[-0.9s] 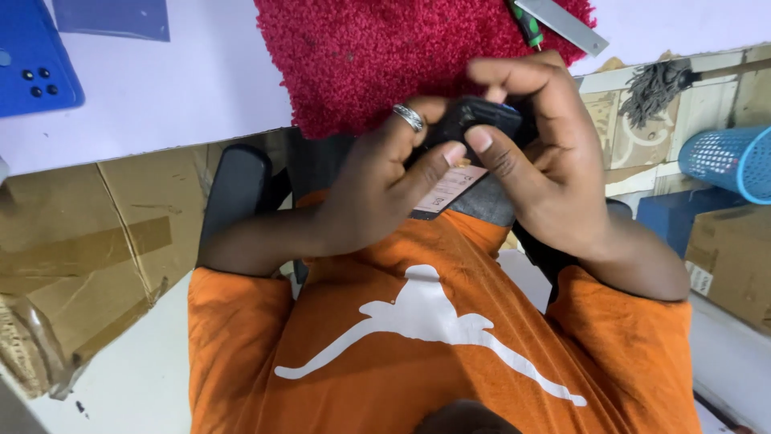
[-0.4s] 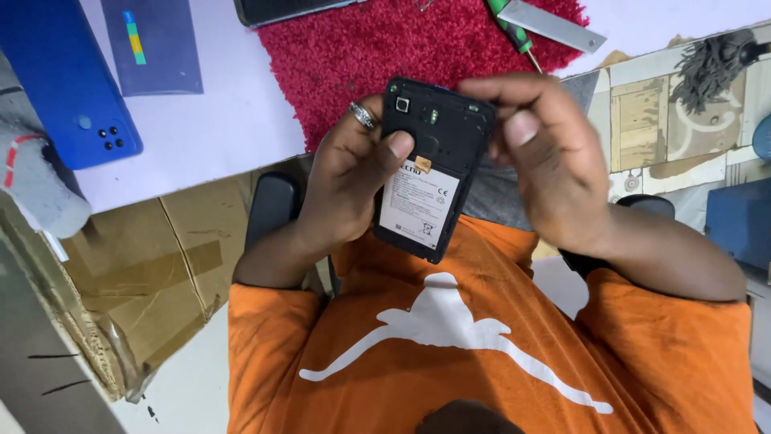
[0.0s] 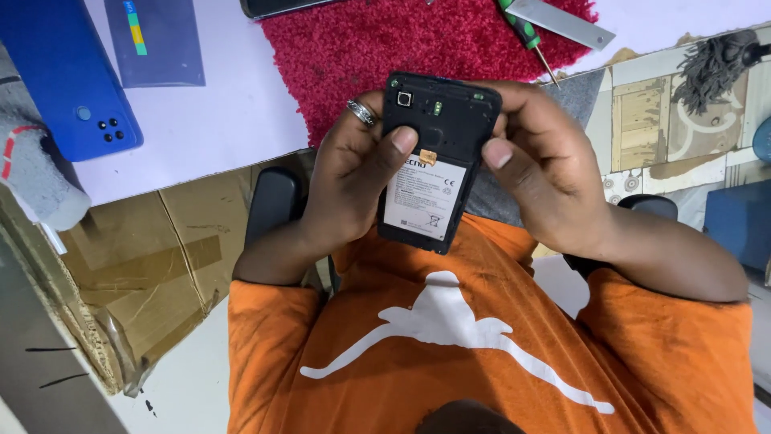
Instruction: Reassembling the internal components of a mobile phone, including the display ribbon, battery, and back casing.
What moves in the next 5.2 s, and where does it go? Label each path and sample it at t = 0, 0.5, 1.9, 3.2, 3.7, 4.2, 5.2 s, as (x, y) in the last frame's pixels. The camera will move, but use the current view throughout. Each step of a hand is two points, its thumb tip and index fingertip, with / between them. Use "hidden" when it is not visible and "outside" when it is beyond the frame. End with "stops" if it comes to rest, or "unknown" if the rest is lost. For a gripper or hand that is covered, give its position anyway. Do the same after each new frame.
black phone with exposed battery: (432, 160) (428, 149) (447, 151) (454, 137) (459, 140) (450, 145) (449, 148)
left hand: (408, 135)/(420, 114) (404, 129)/(414, 106) (434, 146)/(434, 118) (431, 134)/(439, 90) (427, 142)/(435, 93) (443, 154)/(444, 106) (439, 150)/(440, 95)
right hand: (490, 145)/(468, 104) (478, 147)/(469, 145) (447, 142)/(466, 84) (452, 123)/(474, 71) (455, 124)/(483, 75) (444, 127)/(474, 50) (435, 127)/(457, 83)

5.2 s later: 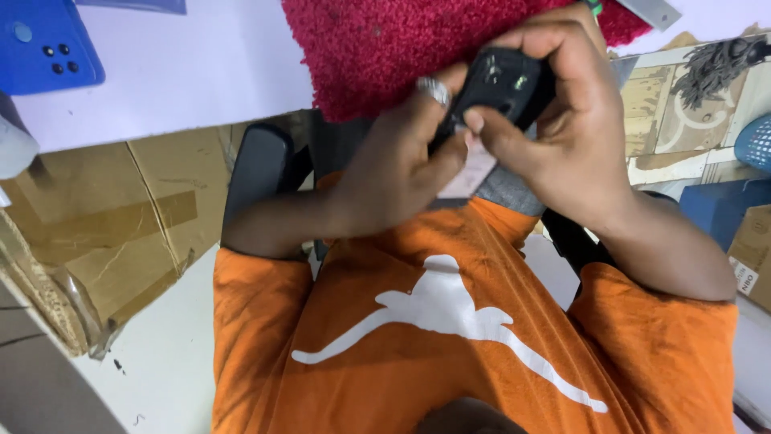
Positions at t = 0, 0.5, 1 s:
black phone with exposed battery: (482, 127) (353, 52) (364, 33)
left hand: (470, 128)/(479, 62) (366, 33)/outside (403, 18)/outside

